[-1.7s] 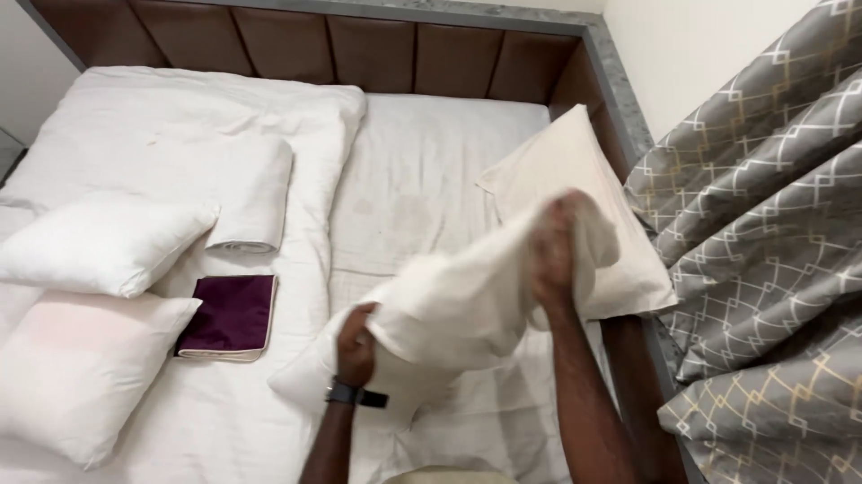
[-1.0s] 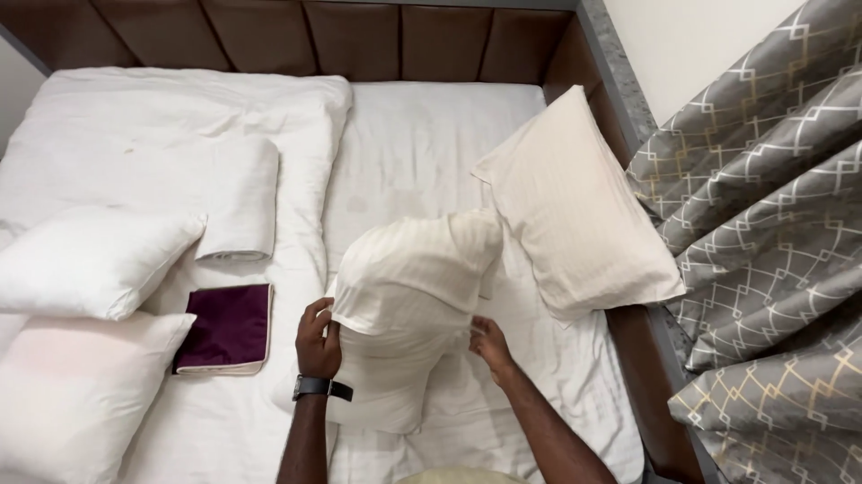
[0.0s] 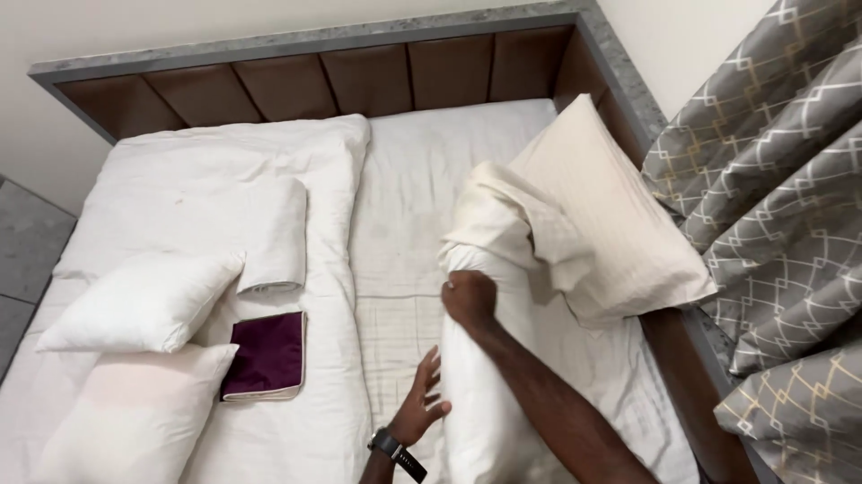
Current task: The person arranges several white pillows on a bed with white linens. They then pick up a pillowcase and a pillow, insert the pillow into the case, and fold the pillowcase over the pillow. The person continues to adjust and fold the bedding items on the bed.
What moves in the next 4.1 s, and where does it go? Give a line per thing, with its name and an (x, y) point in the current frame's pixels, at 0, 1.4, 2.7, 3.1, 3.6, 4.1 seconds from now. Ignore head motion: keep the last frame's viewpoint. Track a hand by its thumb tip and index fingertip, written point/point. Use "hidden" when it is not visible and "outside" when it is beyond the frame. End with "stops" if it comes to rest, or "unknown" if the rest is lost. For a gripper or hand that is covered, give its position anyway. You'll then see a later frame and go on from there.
white rectangular pillow: (485, 356) (445, 385) (426, 364) (440, 374) (434, 372) (431, 379)
cream striped pillowcase: (509, 229) (420, 286) (411, 266) (414, 279) (405, 277) (406, 282)
left hand: (449, 396)/(430, 346) (418, 454)/(394, 443) (366, 303)/(352, 293) (373, 355)/(367, 345) (375, 348)/(368, 337) (364, 358)/(362, 363)
right hand: (444, 282)/(455, 292) (520, 411)/(530, 417) (466, 313)/(463, 311) (530, 313)/(529, 302) (478, 294)/(480, 275) (491, 315)/(490, 311)

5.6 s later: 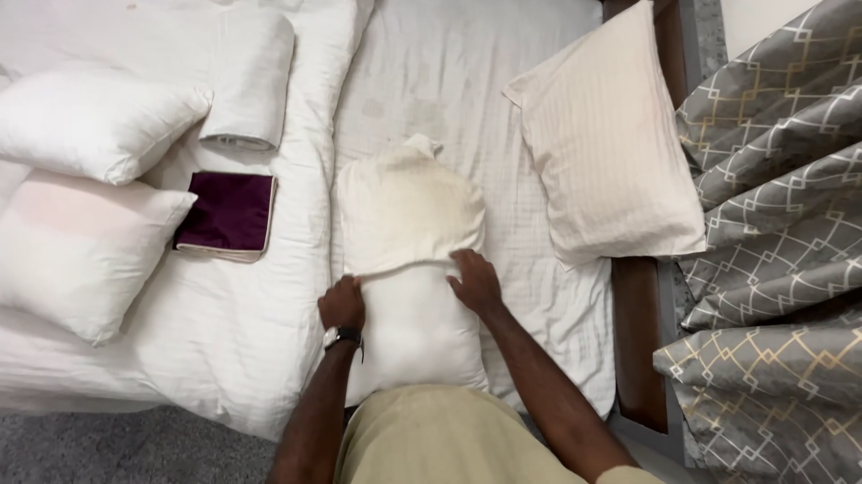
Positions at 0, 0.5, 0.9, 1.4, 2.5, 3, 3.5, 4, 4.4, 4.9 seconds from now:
white rectangular pillow: (415, 316) (418, 322) (420, 335) (420, 349) (457, 272) (430, 279) (429, 272) (435, 296) (443, 315) (449, 295)
cream striped pillowcase: (409, 211) (413, 219) (415, 230) (424, 237) (410, 158) (395, 186) (401, 172) (407, 197) (420, 210) (423, 197)
left hand: (360, 284)/(355, 285) (379, 284)/(379, 281) (378, 304)/(378, 302) (379, 326)/(379, 321) (433, 344)/(418, 294) (375, 287)/(369, 266) (390, 252)/(380, 232) (385, 291)/(392, 289) (390, 308)/(397, 310) (402, 289)/(385, 269)
right hand: (450, 278)/(456, 257) (457, 274)/(456, 272) (462, 299)/(463, 300) (464, 317)/(465, 311) (422, 319)/(433, 333) (436, 309)/(438, 297) (432, 238)/(449, 209) (465, 257)/(476, 260) (481, 296)/(493, 296) (521, 291)/(530, 305)

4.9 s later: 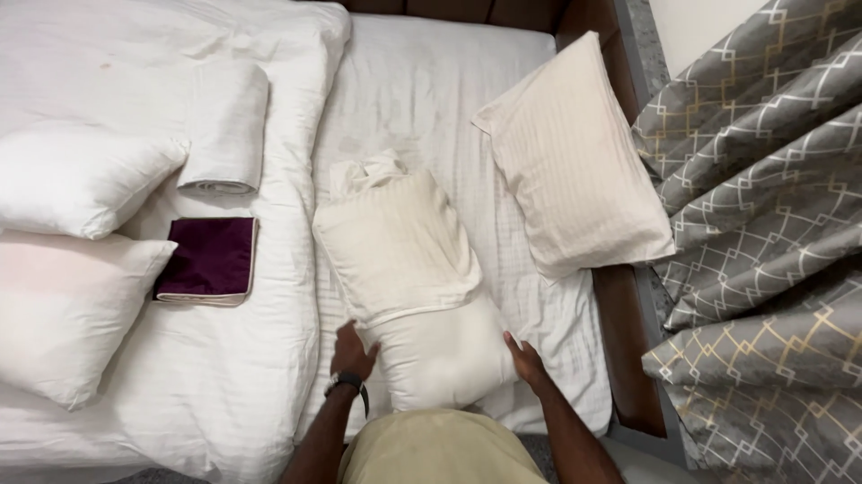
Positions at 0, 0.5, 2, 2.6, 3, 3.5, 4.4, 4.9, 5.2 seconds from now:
white rectangular pillow: (431, 343) (436, 352) (414, 373) (417, 395) (421, 413) (426, 402) (425, 409) (428, 401) (436, 368)
cream striped pillowcase: (396, 245) (401, 249) (370, 270) (365, 286) (374, 296) (374, 292) (378, 300) (374, 292) (381, 276)
left hand: (380, 343)/(362, 323) (371, 338)/(370, 337) (350, 350)/(341, 330) (369, 394)/(366, 391) (370, 405)/(366, 400) (368, 402)/(363, 399) (363, 411)/(361, 399) (374, 402)/(371, 394) (369, 366)/(373, 357)
right hand: (505, 331)/(516, 343) (506, 344)/(507, 356) (451, 341)/(454, 316) (440, 338)/(440, 333) (461, 377)/(463, 375) (470, 339)/(473, 346) (484, 353)/(478, 341) (471, 338)/(475, 352) (489, 293)/(486, 318)

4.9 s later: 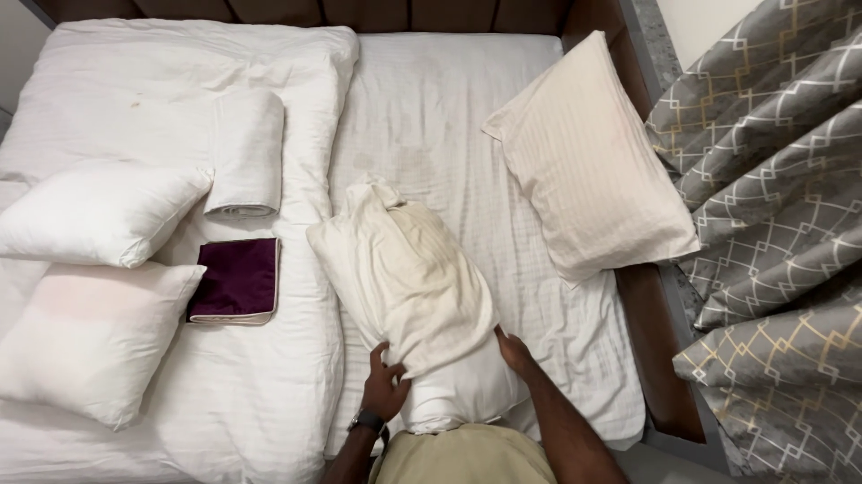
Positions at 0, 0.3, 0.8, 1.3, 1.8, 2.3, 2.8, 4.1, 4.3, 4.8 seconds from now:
white rectangular pillow: (458, 383) (463, 350) (451, 340) (471, 346) (455, 354) (466, 372) (460, 358) (437, 328) (434, 327) (441, 355)
cream striped pillowcase: (401, 282) (407, 265) (461, 211) (469, 233) (452, 245) (470, 263) (459, 251) (428, 219) (429, 221) (430, 245)
left hand: (407, 382)/(403, 376) (400, 350)/(403, 342) (404, 322)/(402, 316) (421, 357)/(420, 348) (398, 334)/(398, 329) (414, 361)/(411, 349) (447, 395)/(412, 323) (387, 304)/(387, 298) (387, 312)/(380, 296) (389, 339)/(395, 335)
right hand: (497, 323)/(502, 338) (511, 276)/(509, 301) (496, 323)/(499, 347) (525, 325)/(537, 308) (508, 315)/(503, 307) (525, 344)/(530, 336) (487, 320)/(483, 330) (466, 288)/(465, 289) (461, 297)/(460, 296) (472, 323)/(475, 324)

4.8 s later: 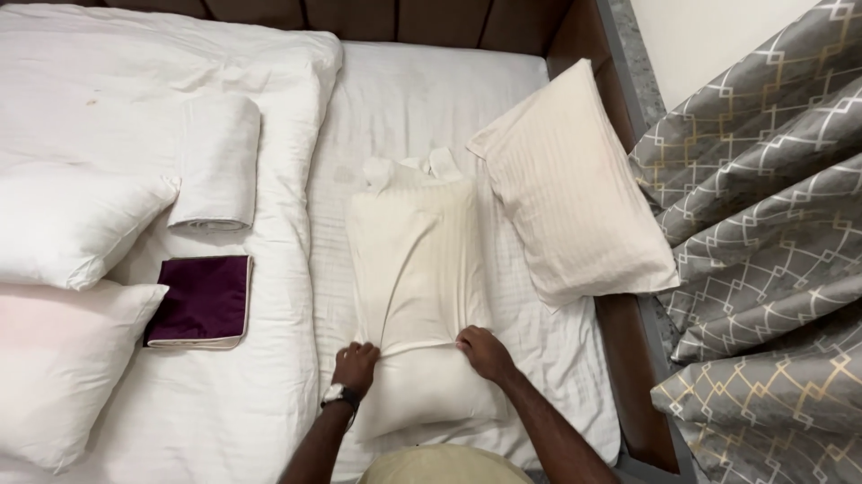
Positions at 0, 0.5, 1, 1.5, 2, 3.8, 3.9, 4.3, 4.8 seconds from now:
white rectangular pillow: (424, 376) (429, 386) (430, 388) (432, 379) (439, 387) (444, 373) (459, 350) (462, 346) (449, 345)
cream striped pillowcase: (415, 262) (395, 276) (400, 277) (402, 265) (393, 265) (400, 266) (407, 259) (424, 226) (431, 234)
left hand: (369, 359)/(376, 354) (366, 392)/(368, 387) (358, 397)/(363, 393) (380, 376)/(376, 362) (409, 345)/(412, 336) (443, 399)/(403, 329) (453, 386)/(403, 319) (394, 385)/(395, 368) (396, 357)/(390, 343)
right hand: (457, 345)/(460, 345) (483, 334)/(477, 326) (501, 425)/(506, 426) (486, 357)/(497, 359) (470, 349)/(467, 365) (479, 339)/(487, 365) (483, 324)/(487, 349) (398, 417)/(402, 414) (473, 327)/(475, 319)

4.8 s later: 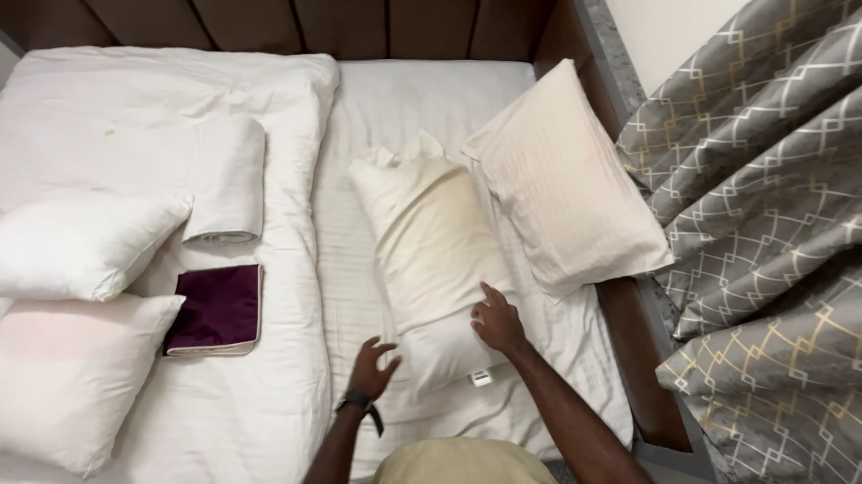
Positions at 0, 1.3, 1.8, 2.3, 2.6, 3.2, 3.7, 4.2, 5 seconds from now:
white rectangular pillow: (451, 343) (455, 360) (454, 369) (452, 364) (436, 349) (418, 340) (421, 362) (388, 375) (393, 391)
cream striped pillowcase: (428, 235) (422, 246) (435, 260) (437, 259) (409, 246) (383, 221) (384, 239) (354, 256) (357, 277)
left hand: (401, 358)/(394, 345) (421, 378)/(420, 355) (408, 402)/(409, 369) (392, 394)/(381, 359) (434, 390)/(399, 323) (422, 356)/(381, 310) (387, 341)/(379, 293) (373, 390)/(328, 348) (345, 390)/(315, 361)
right hand: (474, 324)/(476, 316) (484, 325)/(481, 321) (505, 352)/(516, 322) (502, 329)/(518, 335) (457, 321)/(460, 331) (429, 303)/(423, 290) (441, 351)/(443, 348) (417, 329)/(413, 319) (433, 373)/(432, 338)

